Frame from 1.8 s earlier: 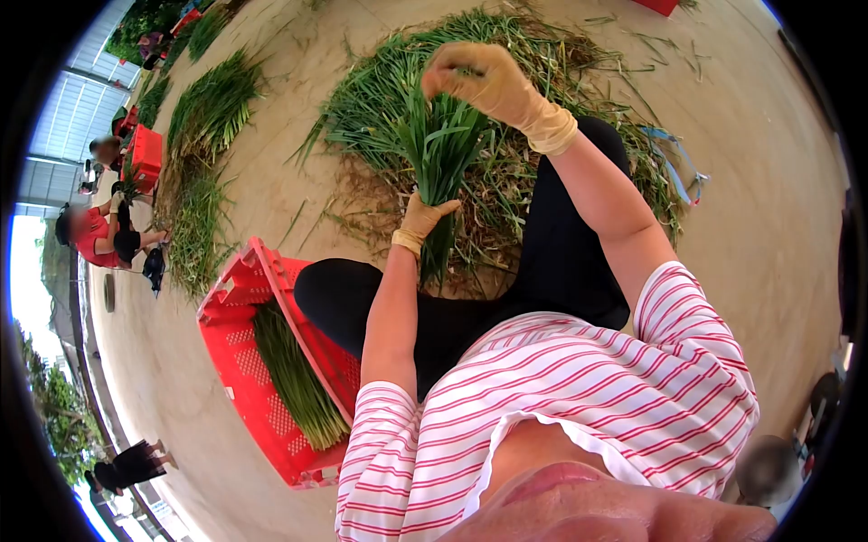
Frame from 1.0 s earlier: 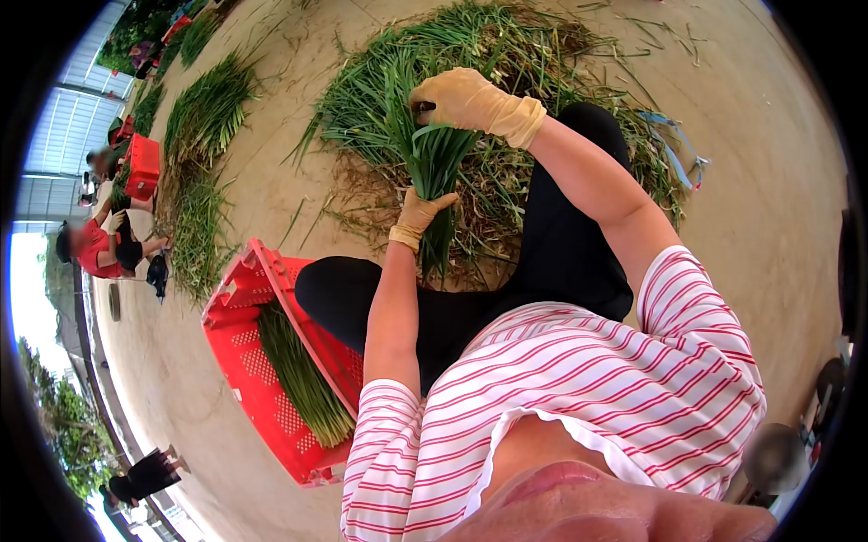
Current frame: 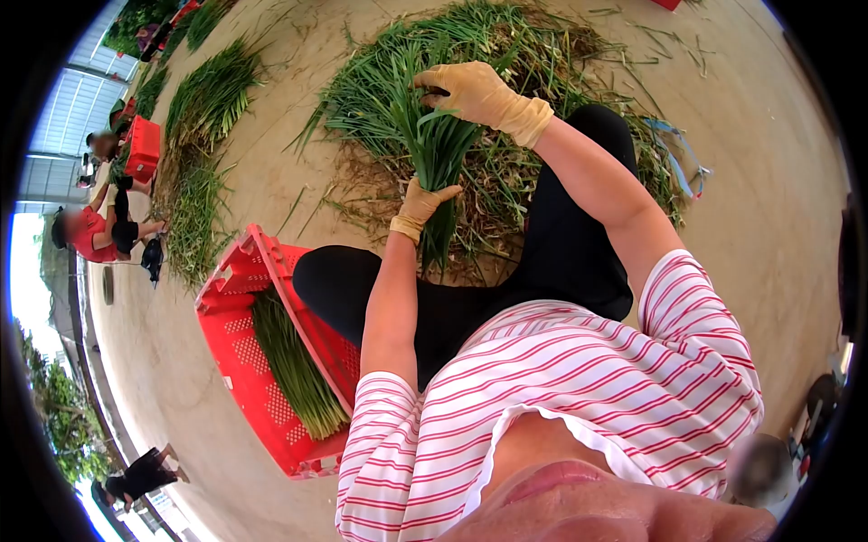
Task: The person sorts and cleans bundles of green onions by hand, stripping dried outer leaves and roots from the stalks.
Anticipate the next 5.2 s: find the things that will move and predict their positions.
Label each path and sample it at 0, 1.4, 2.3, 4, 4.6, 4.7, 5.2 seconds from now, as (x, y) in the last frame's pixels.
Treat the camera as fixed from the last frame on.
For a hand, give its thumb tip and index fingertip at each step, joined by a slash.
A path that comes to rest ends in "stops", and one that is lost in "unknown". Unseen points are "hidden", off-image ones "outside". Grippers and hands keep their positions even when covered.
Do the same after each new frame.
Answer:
bunch of green onions: (435, 152) (437, 152) (437, 149) (220, 397) (296, 357) (302, 361) hidden
left hand: (457, 187)/(454, 173) (456, 188)/(451, 176) (455, 181)/(447, 169) (150, 377)/(145, 374) (349, 372)/(313, 365) (362, 370)/(327, 365) (271, 346)/(267, 343)
right hand: (426, 99)/(410, 78) (442, 104)/(436, 93) (398, 113)/(390, 104) (431, 175)/(431, 175) (449, 189)/(455, 184) (452, 200)/(451, 190) (451, 122)/(455, 111)

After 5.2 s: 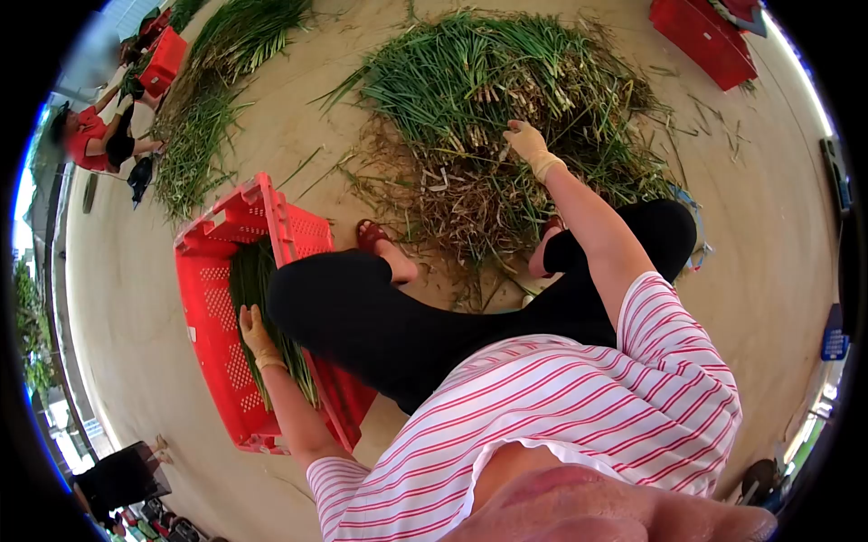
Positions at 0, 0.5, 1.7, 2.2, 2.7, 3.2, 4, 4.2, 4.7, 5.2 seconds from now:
bunch of green onions: hidden (469, 66) (440, 108) (470, 110) (469, 113) (370, 113) (413, 153) (411, 155) (462, 97) (463, 93)
left hand: (251, 308)/(245, 304) (341, 149)/(343, 138) (459, 136)/(474, 133) (498, 132)/(513, 130) (491, 130)/(510, 129) (412, 130)/(422, 127) (442, 167)/(467, 162) (449, 176)/(456, 172) (502, 105)/(508, 109) (496, 109)/(502, 110)
right hand: (504, 133)/(509, 122) (474, 96)/(487, 101) (517, 88)/(527, 95) (516, 178)/(520, 190) (471, 175)/(472, 183) (474, 141)/(465, 150) (517, 88)/(530, 97) (525, 78)/(533, 85) (513, 122)/(518, 117) (509, 107)/(526, 109)

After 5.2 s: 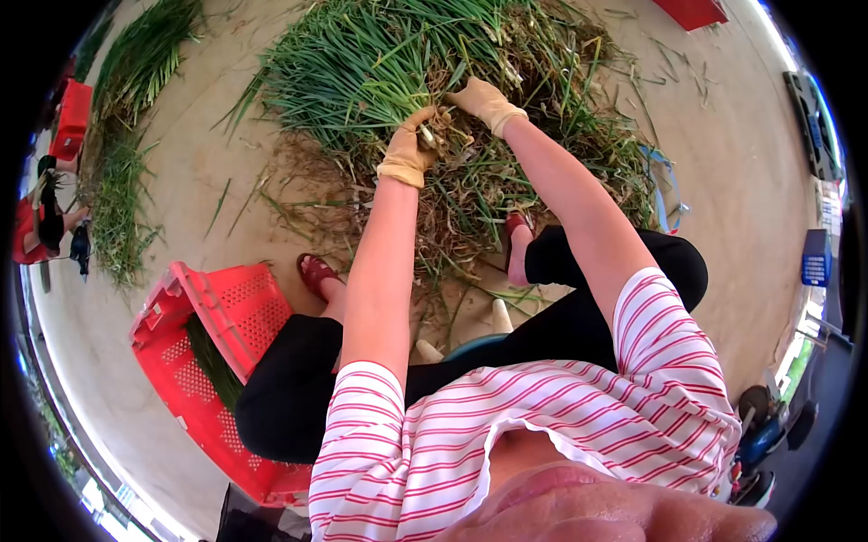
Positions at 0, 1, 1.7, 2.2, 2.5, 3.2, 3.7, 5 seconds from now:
bunch of green onions: (380, 95) (333, 135) (349, 158) (349, 159) (357, 170) (376, 191) (276, 267) (296, 270)
left hand: (427, 108)/(435, 107) (362, 177)/(376, 153) (408, 182)/(414, 167) (384, 197)/(400, 188) (396, 208)/(403, 204) (382, 298)/(373, 279) (361, 293)/(336, 257) (336, 256)/(336, 234)
right hand: (444, 97)/(466, 92) (485, 32)/(503, 40) (447, 126)/(465, 108) (398, 216)/(410, 184) (418, 157)/(441, 119) (411, 264)/(394, 238) (406, 332)/(381, 276) (339, 349)/(306, 277)

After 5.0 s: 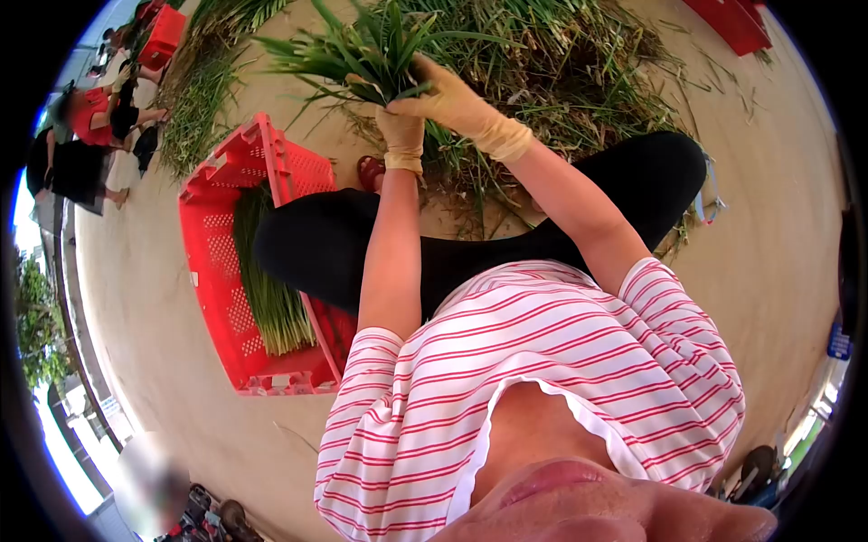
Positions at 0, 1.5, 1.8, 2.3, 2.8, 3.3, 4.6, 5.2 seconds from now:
bunch of green onions: (380, 70) (457, 35) (468, 4) (327, 65) (315, 89) (321, 89) (293, 90) (290, 94)
left hand: (407, 89)/(411, 76) (449, 58)/(440, 63) (480, 75)/(443, 36) (289, 26)/(299, 25) (232, 69)/(241, 67) (219, 77)/(228, 74) (200, 110)/(209, 107) (205, 101)/(213, 99)
right hand: (394, 105)/(390, 57) (450, 91)/(445, 87) (450, 80)/(443, 75) (533, 39)/(530, 41) (461, 70)/(461, 72) (513, 56)/(506, 65) (588, 57)/(568, 66) (567, 61)/(558, 63)

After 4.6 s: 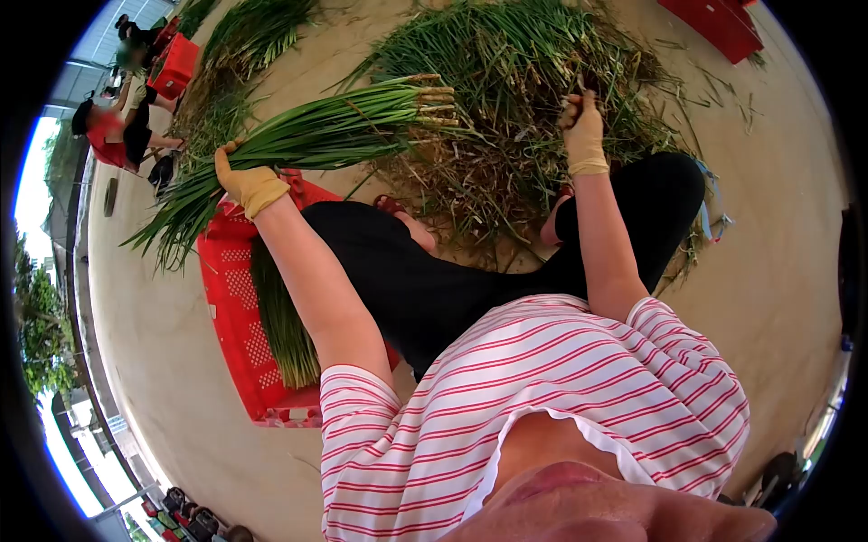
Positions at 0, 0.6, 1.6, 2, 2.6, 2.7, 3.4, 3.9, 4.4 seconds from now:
bunch of green onions: (309, 135) (306, 139) (314, 137) (320, 135) (315, 135) (311, 135) (311, 121) (320, 112) (346, 94)
left hand: (219, 152)/(228, 150) (224, 144)/(232, 143) (234, 131)/(241, 134) (236, 129)/(244, 133) (231, 133)/(240, 136) (234, 130)/(242, 134) (282, 89)/(291, 93) (301, 80)/(314, 85) (335, 60)/(331, 49)
right hand: (590, 92)/(571, 102) (570, 96)/(561, 100) (570, 141)/(559, 150) (482, 112)/(476, 121) (495, 113)/(484, 120) (526, 116)/(514, 115) outside/(475, 12) (407, 169)/(411, 88) (372, 126)/(367, 111)

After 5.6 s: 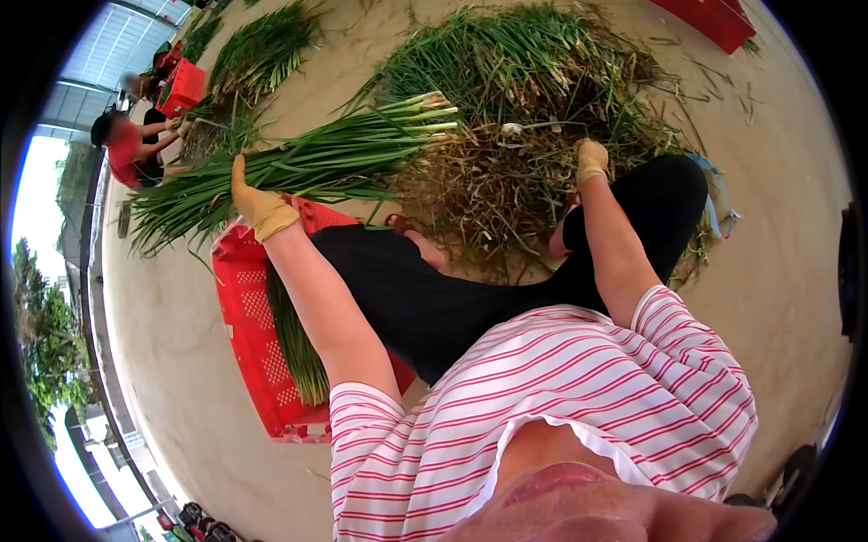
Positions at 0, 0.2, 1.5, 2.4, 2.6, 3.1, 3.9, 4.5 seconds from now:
bunch of green onions: (305, 163) (304, 160) (315, 151) (318, 150) (319, 150) (324, 145) (329, 145) (342, 142)
right hand: (576, 130)/(570, 132) (539, 115)/(553, 106) (482, 128)/(477, 133) (430, 123)/(432, 118) (507, 103)/(493, 105) (443, 115)/(436, 132) (533, 109)/(525, 111) (421, 147)/(431, 143)

